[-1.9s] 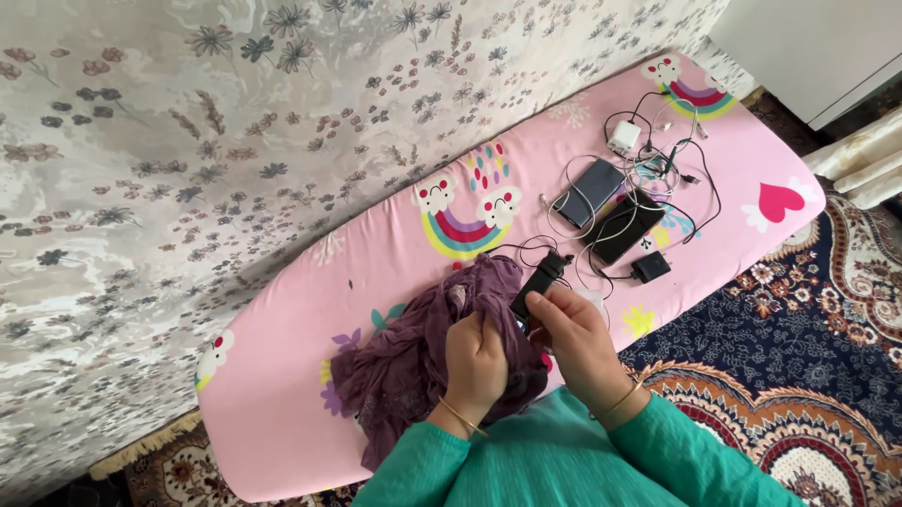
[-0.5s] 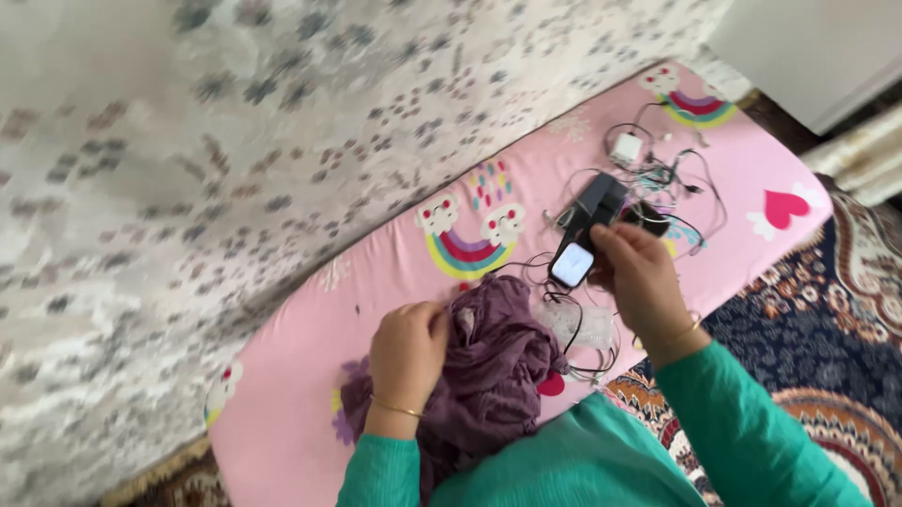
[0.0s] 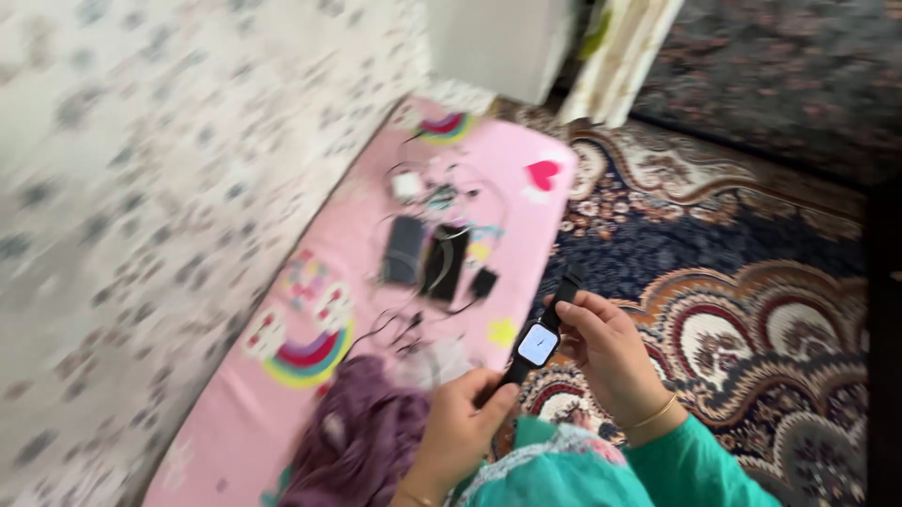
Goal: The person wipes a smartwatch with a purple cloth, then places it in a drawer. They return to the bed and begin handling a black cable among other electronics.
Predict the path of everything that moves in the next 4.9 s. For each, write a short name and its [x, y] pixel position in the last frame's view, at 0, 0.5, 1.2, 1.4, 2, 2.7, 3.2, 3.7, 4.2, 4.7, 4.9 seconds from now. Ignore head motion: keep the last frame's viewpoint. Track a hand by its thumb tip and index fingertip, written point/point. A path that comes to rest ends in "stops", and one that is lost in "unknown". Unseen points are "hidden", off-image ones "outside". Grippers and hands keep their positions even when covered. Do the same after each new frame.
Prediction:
black smartwatch: [537, 344] [853, 250] outside outside outside outside outside outside outside outside outside
left hand: [512, 390]/[513, 397] [672, 281]/[662, 290] [865, 127]/[860, 135] outside outside outside outside outside outside outside outside
right hand: [565, 308]/[553, 308] [835, 280]/[837, 281] outside outside outside outside outside outside outside outside outside

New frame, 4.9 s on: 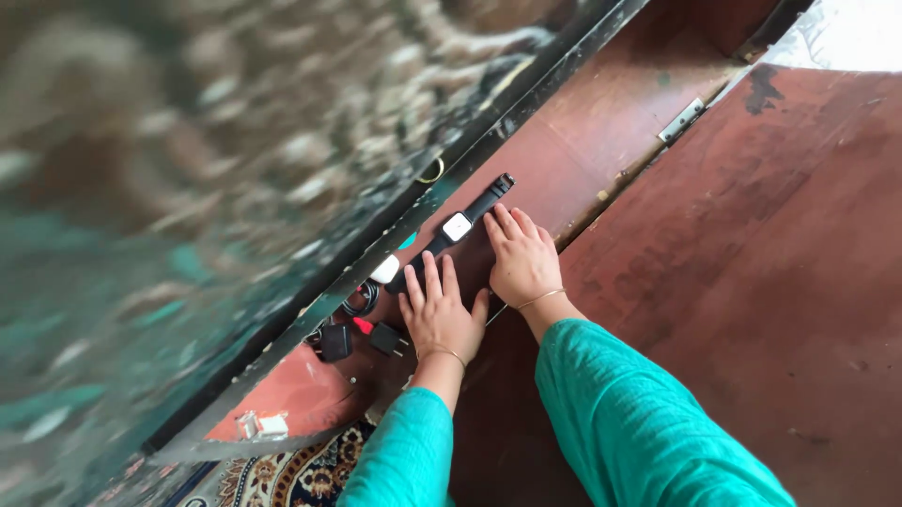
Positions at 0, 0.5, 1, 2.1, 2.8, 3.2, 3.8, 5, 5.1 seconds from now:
black smartwatch: [457, 227] [464, 222] [476, 192] [456, 111] [456, 111] [456, 111] [456, 111] hidden hidden
left hand: [485, 292]/[443, 255] [488, 279]/[448, 246] [487, 241]/[450, 209] [381, 198]/[367, 181] [363, 179]/[350, 179] [401, 163]/[383, 166] [375, 282]/[338, 252] outside outside
right hand: [502, 260]/[489, 214] [488, 285]/[493, 245] [495, 267]/[503, 229] [509, 200]/[521, 148] [513, 183]/[524, 128] [506, 184]/[517, 129] [439, 275]/[444, 223] outside outside

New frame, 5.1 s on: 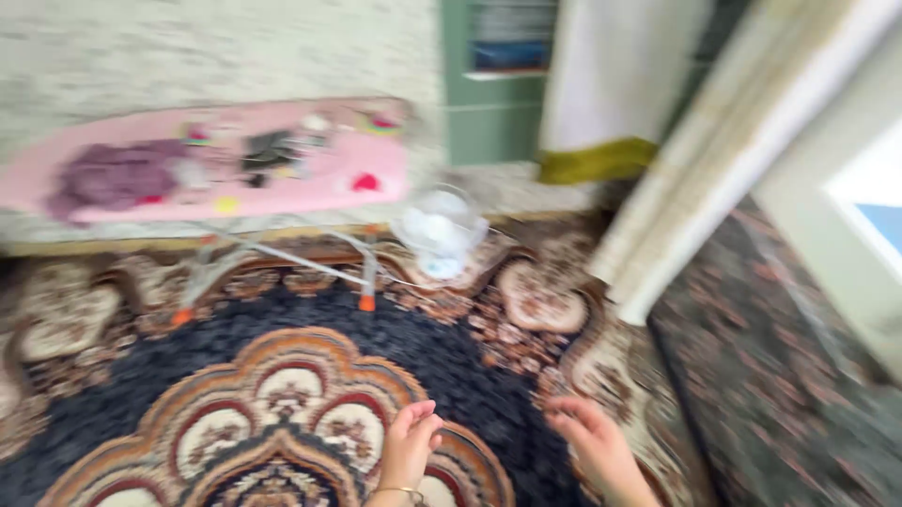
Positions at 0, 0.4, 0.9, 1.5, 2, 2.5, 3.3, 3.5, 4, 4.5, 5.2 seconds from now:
black cable: hidden hidden [315, 117] [321, 127] [317, 125] [273, 20] outside outside [258, 13] [274, 9] [294, 4]
left hand: [433, 418]/[432, 405] [376, 345]/[377, 339] [335, 245]/[338, 247] [361, 186]/[360, 177] [353, 194]/[350, 194] [309, 127]/[312, 124] [276, 75]/[278, 85] [178, 63]/[187, 70] [173, 89]/[178, 92] [315, 93]/[321, 98] [336, 126]/[347, 124]
right hand: [561, 420]/[553, 405] [502, 311]/[496, 307] [386, 181]/[384, 188] [367, 183]/[370, 188] [363, 152]/[364, 158] [323, 115]/[316, 107] [355, 108]/[354, 116] [360, 106]/[361, 115] [363, 113]/[363, 107] [348, 123]/[343, 131] [348, 84]/[348, 95]

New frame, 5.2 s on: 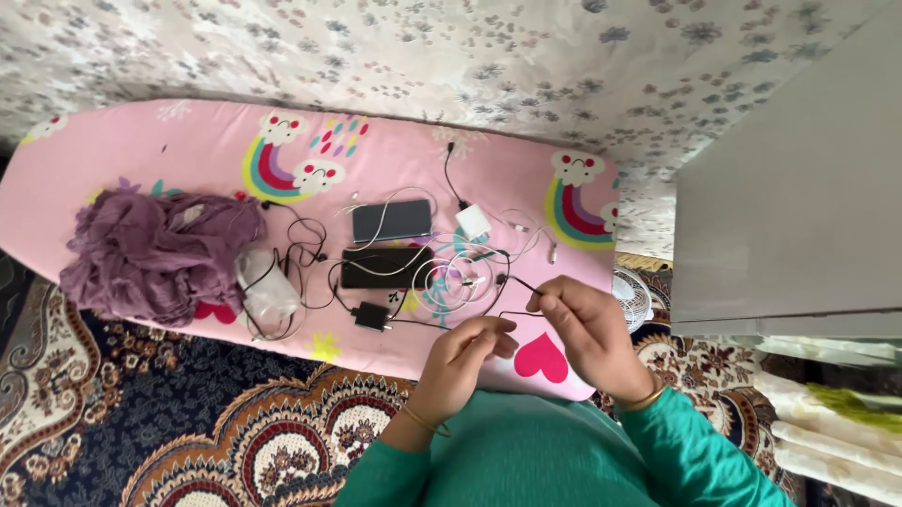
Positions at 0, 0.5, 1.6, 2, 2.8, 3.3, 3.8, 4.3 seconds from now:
black cable: [536, 303] [543, 277] [468, 309] [520, 341] [495, 322] [524, 348] [496, 323] [526, 342]
left hand: [489, 332]/[509, 329] [508, 324]/[512, 317] [464, 296]/[466, 257] [514, 333]/[537, 329] [486, 308]/[494, 282] [521, 343]/[553, 339] [486, 306]/[497, 281] [518, 338]/[529, 358]
right hand: [547, 301]/[536, 308] [579, 284]/[564, 292] [496, 369]/[501, 372] [543, 314]/[538, 309] [523, 375]/[528, 373] [551, 314]/[546, 306] [527, 392]/[523, 378] [536, 340]/[530, 331]

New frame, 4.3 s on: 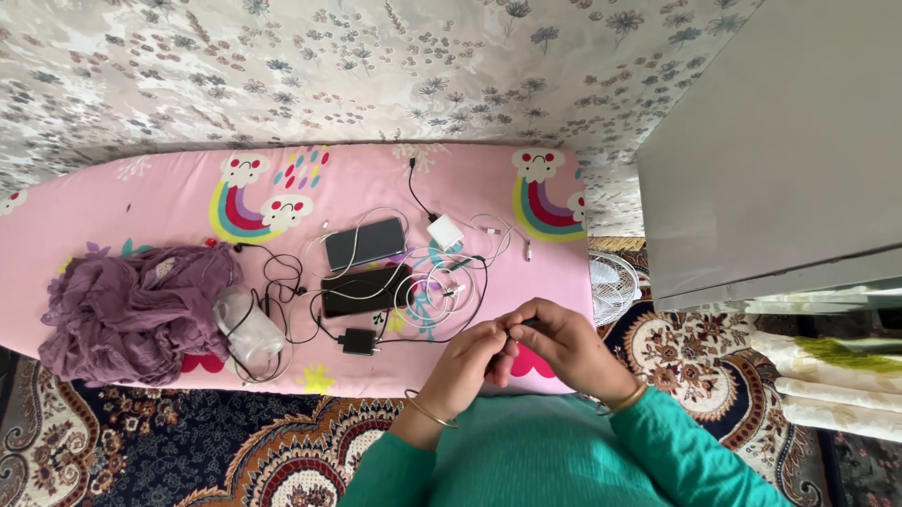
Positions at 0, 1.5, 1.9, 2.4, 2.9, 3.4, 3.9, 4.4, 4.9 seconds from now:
black cable: [506, 338] [500, 331] [495, 341] [512, 342] [514, 344] [516, 348] [495, 331] [498, 320] [493, 331]
left hand: [498, 335]/[511, 354] [490, 324]/[490, 331] [477, 319]/[488, 329] [502, 341]/[506, 341] [511, 333]/[506, 312] [505, 338]/[508, 319] [493, 324]/[487, 309] [495, 322]/[497, 304] [477, 320]/[488, 303]
right hand: [514, 335]/[508, 327] [512, 321]/[522, 303] [507, 340]/[498, 311] [517, 315]/[507, 312] [522, 311]/[514, 316] [515, 320]/[503, 339] [508, 326]/[510, 315] [506, 325]/[508, 305] [508, 323]/[512, 321]

